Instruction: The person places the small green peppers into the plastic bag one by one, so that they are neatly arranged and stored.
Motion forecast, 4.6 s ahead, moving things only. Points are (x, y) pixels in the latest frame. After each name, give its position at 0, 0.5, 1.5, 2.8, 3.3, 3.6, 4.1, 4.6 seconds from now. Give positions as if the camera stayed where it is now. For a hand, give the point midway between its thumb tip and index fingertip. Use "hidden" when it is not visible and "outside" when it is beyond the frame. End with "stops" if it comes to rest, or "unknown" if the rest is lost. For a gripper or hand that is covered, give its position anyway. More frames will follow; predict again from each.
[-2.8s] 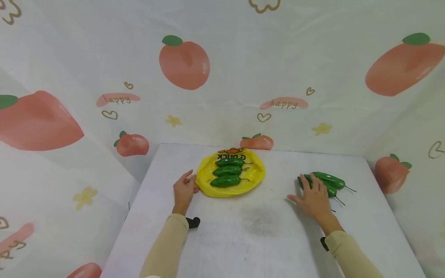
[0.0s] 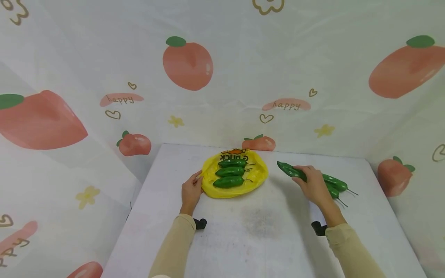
small green pepper: (292, 171) (282, 165) (258, 163) (234, 163) (230, 163) stops
right hand: (293, 173) (284, 168) (260, 166) (236, 164) (229, 165) stops

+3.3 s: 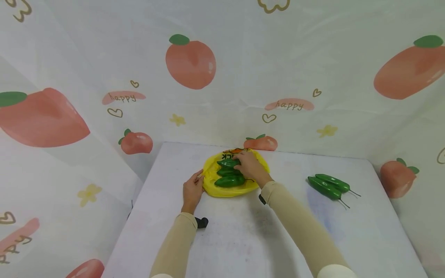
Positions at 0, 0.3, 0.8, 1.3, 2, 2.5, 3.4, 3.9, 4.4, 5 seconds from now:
right hand: (231, 165) (229, 165) (231, 165) (231, 162) (234, 157) (246, 159) (262, 165) (272, 169) (285, 174) (299, 179)

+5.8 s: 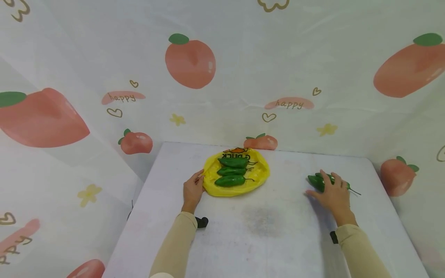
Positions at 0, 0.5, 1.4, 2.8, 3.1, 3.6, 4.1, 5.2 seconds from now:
small green pepper: (322, 185) (323, 186) (311, 184) (282, 171) (276, 170) (264, 168) (248, 169) (229, 172)
right hand: (314, 182) (318, 186) (310, 185) (282, 173) (275, 172) (263, 171) (248, 171) (228, 174)

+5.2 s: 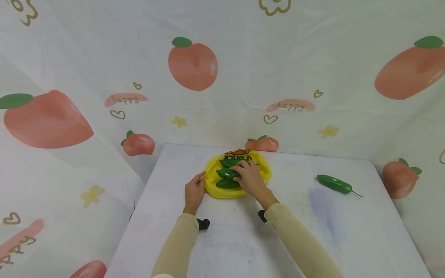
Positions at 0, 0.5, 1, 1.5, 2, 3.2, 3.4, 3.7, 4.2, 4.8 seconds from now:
right hand: (229, 175) (228, 175) (229, 175) (230, 176) (232, 168) (255, 168) (262, 165) (270, 165) (280, 166) (294, 169)

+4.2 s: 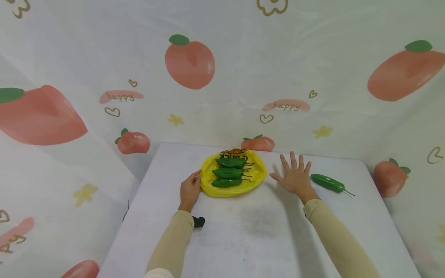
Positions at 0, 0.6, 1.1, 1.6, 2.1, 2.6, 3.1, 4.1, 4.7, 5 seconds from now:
small green pepper: (328, 183) (328, 183) (328, 183) (328, 183) (328, 182) (327, 182) (320, 181) (302, 176) (290, 172) (286, 171)
right hand: (275, 166) (289, 168) (302, 172) (315, 176) (320, 178) (321, 181) (316, 181) (301, 173) (288, 171) (283, 170)

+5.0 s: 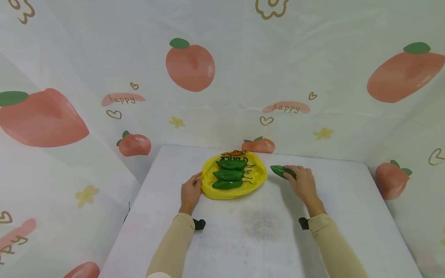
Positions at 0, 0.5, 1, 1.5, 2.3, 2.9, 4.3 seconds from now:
small green pepper: (286, 172) (279, 170) (271, 168) (260, 166) (241, 163) (231, 163) (227, 164)
right hand: (284, 171) (278, 169) (271, 168) (260, 166) (244, 164) (232, 163) (226, 163)

